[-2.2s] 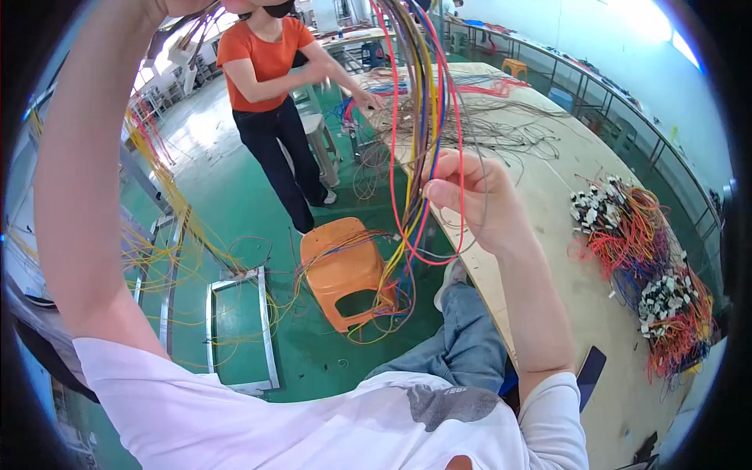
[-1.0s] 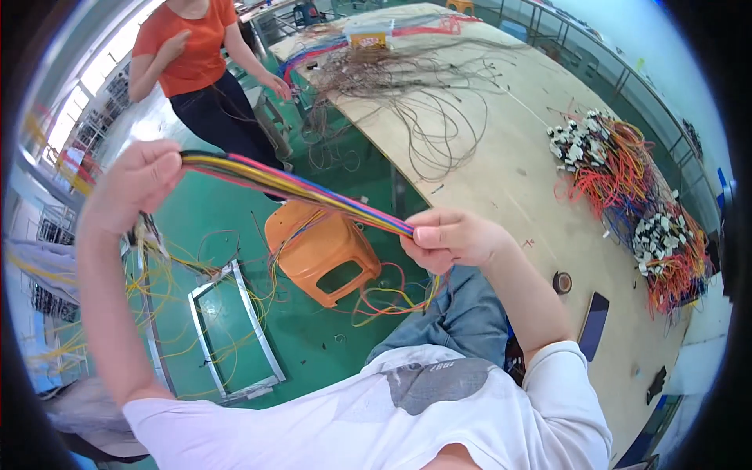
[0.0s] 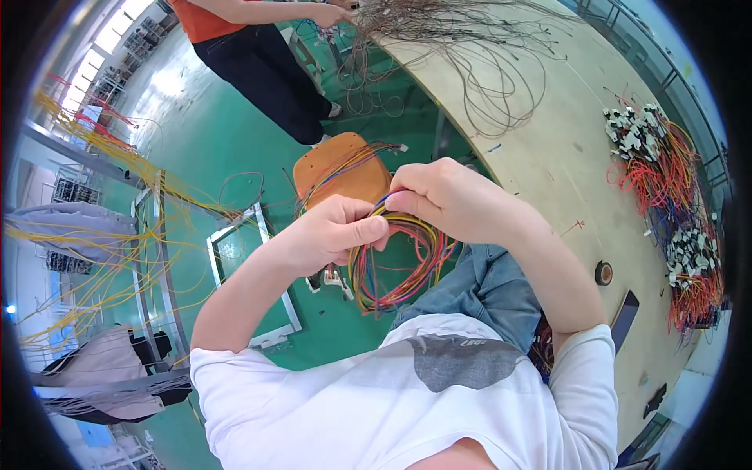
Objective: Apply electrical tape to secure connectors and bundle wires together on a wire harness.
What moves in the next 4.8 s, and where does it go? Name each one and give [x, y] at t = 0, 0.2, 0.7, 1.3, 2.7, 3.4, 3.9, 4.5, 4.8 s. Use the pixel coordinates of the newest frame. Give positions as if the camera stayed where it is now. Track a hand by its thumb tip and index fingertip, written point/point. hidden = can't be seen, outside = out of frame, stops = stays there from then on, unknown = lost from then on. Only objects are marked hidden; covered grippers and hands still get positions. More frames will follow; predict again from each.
multicolored wire harness: [397, 247] [383, 233] [371, 233] [322, 193] [106, 45] [157, 26] [214, 93] [354, 162] [358, 241]
left hand: [386, 221]/[380, 248] [383, 217]/[382, 233] [375, 241]/[388, 230] [226, 188]/[238, 229] unknown
right hand: [399, 207]/[406, 205] [418, 208]/[423, 191] [385, 219]/[390, 191] [433, 221]/[431, 217] [392, 184]/[386, 179] [407, 140]/[410, 105] [385, 164]/[403, 179] [381, 209]/[387, 218] [366, 194]/[392, 207]

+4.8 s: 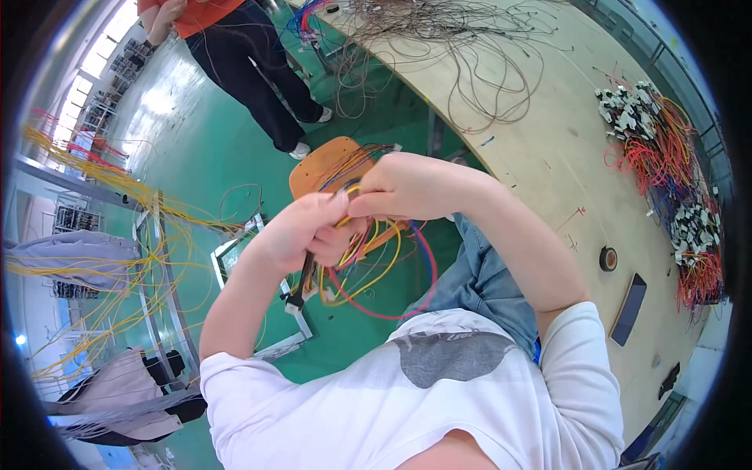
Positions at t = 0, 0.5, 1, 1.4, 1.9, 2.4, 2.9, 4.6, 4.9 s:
multicolored wire harness: [358, 253] [214, 228] [363, 225] [216, 229] [352, 228] [410, 272] [363, 209] [421, 188] [445, 207]
left hand: [347, 197]/[343, 226] [195, 209]/[206, 216] [321, 178]/[329, 205] [163, 229]/[170, 238] [331, 187]/[332, 207] [382, 306]/[378, 276] [350, 190]/[348, 203] [445, 234]/[448, 223] [443, 226]/[441, 222]
right hand: [363, 205]/[390, 215] [462, 217]/[464, 222] [357, 168]/[378, 174] [471, 188]/[471, 198] [363, 191]/[376, 192] [388, 268]/[398, 278] [410, 186]/[411, 171] [454, 220]/[452, 213] [460, 217]/[457, 193]

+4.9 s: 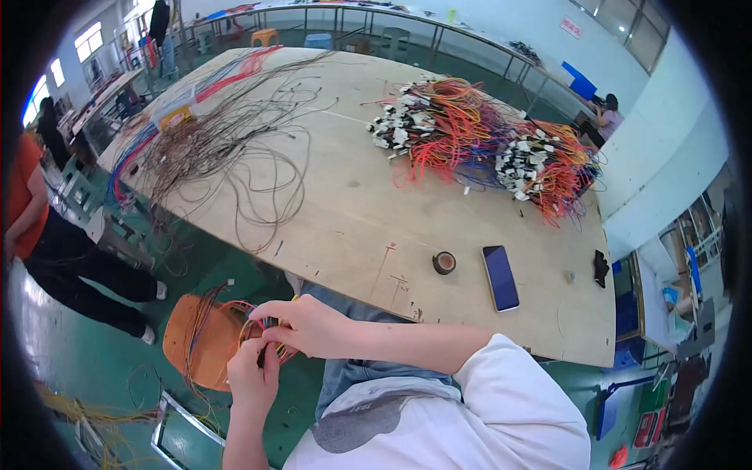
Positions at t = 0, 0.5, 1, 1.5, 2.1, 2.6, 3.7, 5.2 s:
multicolored wire harness: [259, 333] [279, 342] [253, 327] [301, 387] [278, 363] outside hidden hidden
multicolored wire harness: [200, 323] [200, 323] [200, 323] [200, 323] [200, 323] [200, 323] [203, 329] [487, 390]
left hand: [270, 345]/[266, 344] [324, 365]/[309, 361] [308, 339]/[303, 334] [303, 368]/[290, 354] [291, 326]/[294, 303] [263, 225]/[250, 192] [207, 331]/[198, 323] [423, 399]/[428, 391]
right hand: [269, 335]/[258, 318] [334, 346]/[339, 349] [328, 319]/[331, 314] [272, 323]/[299, 331] [305, 324]/[241, 284] [439, 7]/outside unknown

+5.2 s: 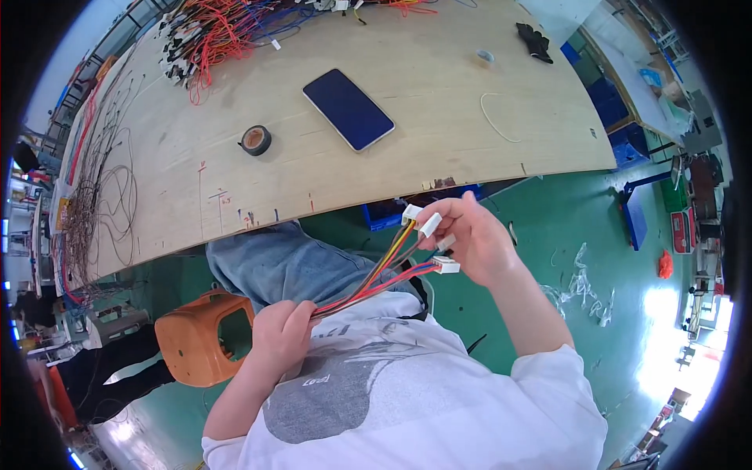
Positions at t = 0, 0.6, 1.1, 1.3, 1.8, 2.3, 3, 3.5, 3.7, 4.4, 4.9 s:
multicolored wire harness: [358, 294] [345, 284] [328, 281] [297, 283] [228, 207] [248, 197] [179, 231] [232, 162] [253, 166] [275, 167] [277, 165]
black electrical tape roll: [255, 140] [255, 140] [255, 140] [255, 140] [255, 140] [275, 143] [262, 166] [289, 167] [308, 182] [313, 198] [309, 198]
left hand: [315, 321]/[311, 311] [310, 310]/[307, 299] [390, 265]/[382, 263] [385, 272]/[377, 241] [263, 234]/[259, 216] [268, 246]/[258, 211] [249, 176]/[246, 170] [261, 185]/[256, 185] [274, 181]/[273, 186] [285, 187]/[276, 187] [283, 185]/[275, 184]
right hand: [471, 190]/[426, 222] [426, 270]/[417, 242] [450, 217]/[447, 202] [432, 207]/[420, 200] [254, 154]/[240, 148] [283, 158]/[272, 142] [272, 177]/[261, 160] [293, 173]/[283, 170] [291, 174]/[302, 181] [300, 185]/[308, 197] [296, 184]/[305, 195]

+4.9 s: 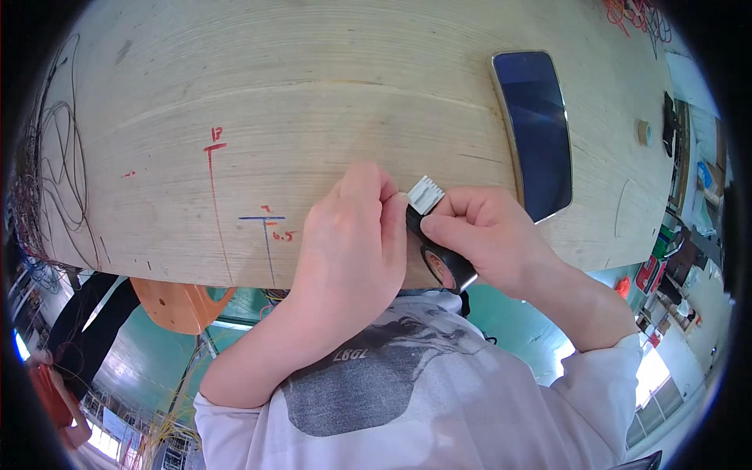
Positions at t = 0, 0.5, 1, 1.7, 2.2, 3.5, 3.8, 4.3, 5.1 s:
multicolored wire harness: [418, 202] [423, 203] [432, 202] [390, 286] [385, 289] [347, 289] [346, 296] [344, 317] [339, 279]
black electrical tape roll: [448, 266] [452, 259] [453, 260] [438, 296] [432, 321] [322, 298] [335, 348] [313, 374] [321, 291]
left hand: [397, 209]/[384, 205] [398, 206]/[388, 201] [407, 192]/[407, 192] [376, 236]/[381, 234] [429, 300]/[401, 269] [354, 353]/[321, 211] [376, 372]/[334, 263] [360, 370]/[358, 371] [395, 334]/[394, 319]
right hand: [426, 224]/[434, 244] [434, 217]/[438, 237] [439, 217]/[445, 236] [429, 266]/[427, 260] [428, 291]/[422, 280] [388, 322]/[387, 302] [392, 287]/[376, 257] [371, 301]/[357, 285] [374, 266]/[361, 248]

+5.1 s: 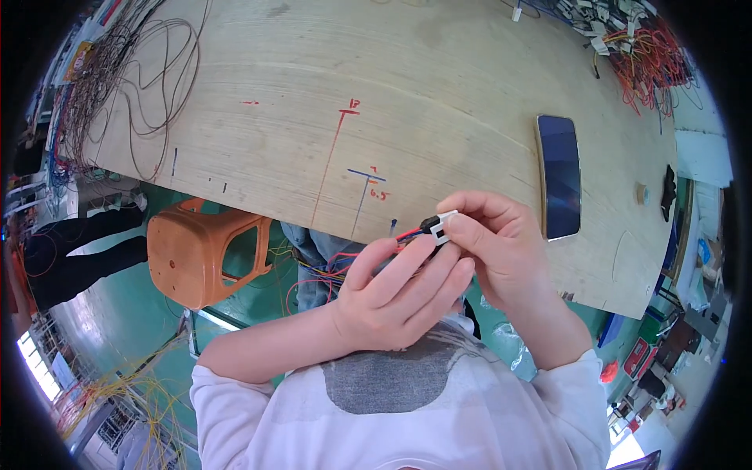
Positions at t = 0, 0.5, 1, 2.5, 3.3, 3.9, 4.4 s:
multicolored wire harness: [417, 233] [401, 242] [384, 256] [391, 293] [314, 286] [295, 286] [303, 291]
black electrical tape roll: [406, 236] [414, 205] [391, 217] [396, 249] [417, 250] [366, 253] [417, 249]
left hand: [447, 294]/[454, 272] [426, 259]/[395, 184] [404, 271]/[406, 175] [416, 243]/[431, 237] [429, 285]/[409, 271] [378, 284]/[392, 239] [429, 290]/[432, 223]
right hand: [450, 224]/[439, 213] [447, 248]/[442, 225] [451, 256]/[437, 236] [441, 264]/[439, 244] [437, 252]/[442, 244] [438, 259]/[443, 250] [452, 257]/[455, 256]

